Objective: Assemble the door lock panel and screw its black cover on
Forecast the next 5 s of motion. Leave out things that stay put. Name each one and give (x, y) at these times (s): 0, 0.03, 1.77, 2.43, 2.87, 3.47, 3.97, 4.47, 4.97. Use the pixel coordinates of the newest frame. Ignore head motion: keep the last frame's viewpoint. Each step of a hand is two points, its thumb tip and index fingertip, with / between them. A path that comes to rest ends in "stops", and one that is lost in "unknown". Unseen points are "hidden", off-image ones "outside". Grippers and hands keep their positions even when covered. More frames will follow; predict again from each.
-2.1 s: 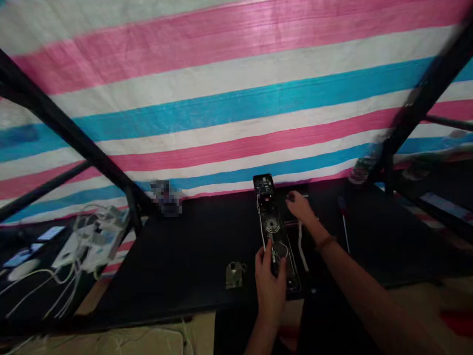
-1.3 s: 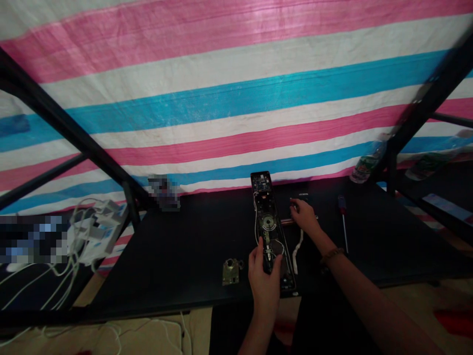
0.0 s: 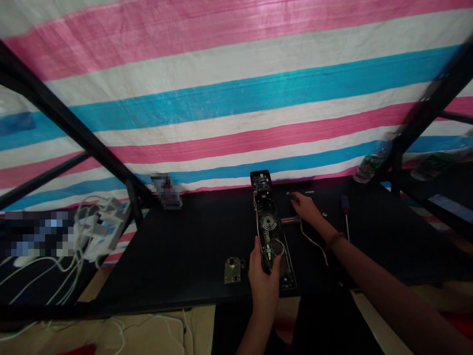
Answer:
left hand: (274, 256)/(256, 238) (274, 256)/(256, 238) (272, 255)/(258, 238) (272, 255)/(258, 237) (272, 255)/(257, 237) (270, 255)/(260, 239) (296, 275)/(294, 259) (346, 277)/(345, 278) (330, 261)/(331, 267)

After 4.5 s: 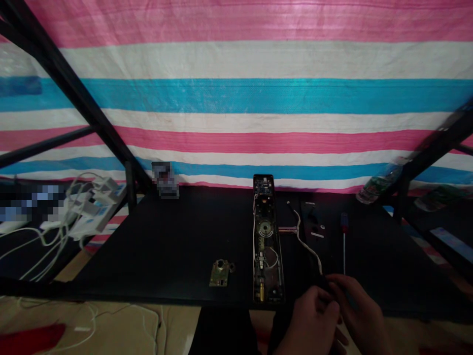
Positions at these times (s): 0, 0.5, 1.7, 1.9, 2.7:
left hand: (339, 300)/(337, 301) (324, 280)/(323, 286) (319, 280)/(319, 282) stops
right hand: (332, 286)/(327, 281) (332, 291)/(326, 285) (323, 280)/(320, 277) stops

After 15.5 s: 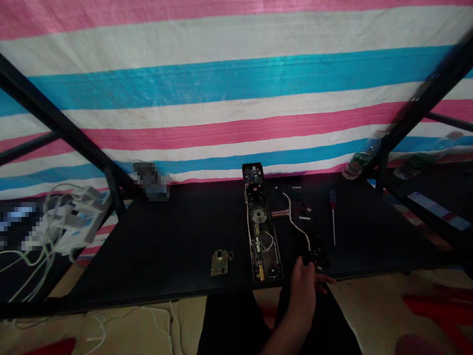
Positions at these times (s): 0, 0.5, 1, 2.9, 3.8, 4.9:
white cable with black end connector: (293, 223) (293, 224) (291, 220) (286, 197) stops
thin white lock wire: (248, 204) (248, 204) (248, 204) (248, 204) (245, 193) (243, 189)
left hand: (313, 258)/(314, 258) (314, 259)/(311, 253) (306, 249)/(301, 247) (215, 153)/(259, 225) (258, 232)/(246, 219) (259, 233)/(245, 220)

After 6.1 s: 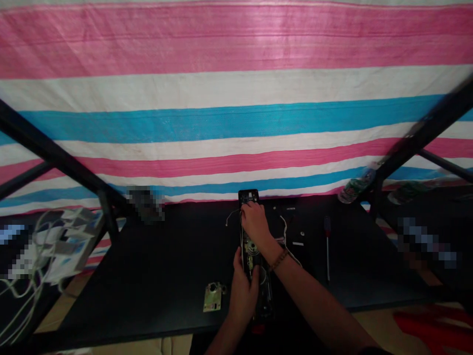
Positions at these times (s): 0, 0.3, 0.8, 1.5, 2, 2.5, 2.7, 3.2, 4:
thin white lock wire: (240, 215) (241, 214) (242, 216) (239, 207) (241, 225) stops
right hand: (243, 211)/(241, 212) (244, 212)/(241, 211) (245, 212)/(242, 213) (236, 203)/(242, 206) (242, 216)/(243, 205) (250, 224)/(244, 215) (251, 228)/(248, 221) (249, 230)/(245, 231) (247, 231)/(244, 233)

